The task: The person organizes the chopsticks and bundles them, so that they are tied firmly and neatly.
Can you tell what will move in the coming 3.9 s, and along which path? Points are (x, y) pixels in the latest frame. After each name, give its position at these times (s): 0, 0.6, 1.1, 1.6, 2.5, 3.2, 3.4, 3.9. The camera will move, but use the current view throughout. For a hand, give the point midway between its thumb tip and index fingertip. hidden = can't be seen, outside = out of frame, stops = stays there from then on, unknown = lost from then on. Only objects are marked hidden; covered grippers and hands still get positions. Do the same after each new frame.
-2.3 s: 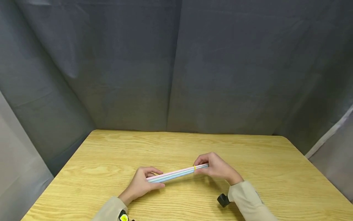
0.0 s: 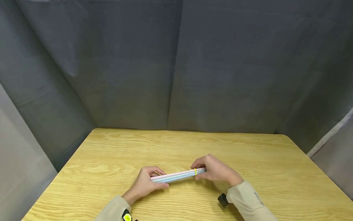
bundle of pastel chopsticks: (183, 175) (182, 174) (183, 176) (187, 181) (182, 173) (181, 173) (182, 173) (183, 176)
left hand: (173, 179) (173, 179) (174, 180) (179, 185) (173, 178) (173, 177) (173, 178) (175, 180)
right hand: (197, 173) (196, 173) (191, 177) (182, 186) (196, 172) (192, 172) (191, 172) (186, 178)

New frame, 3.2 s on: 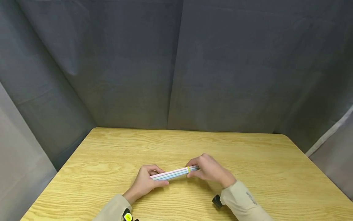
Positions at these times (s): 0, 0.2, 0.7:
right hand: (191, 171) (190, 171) (186, 177)

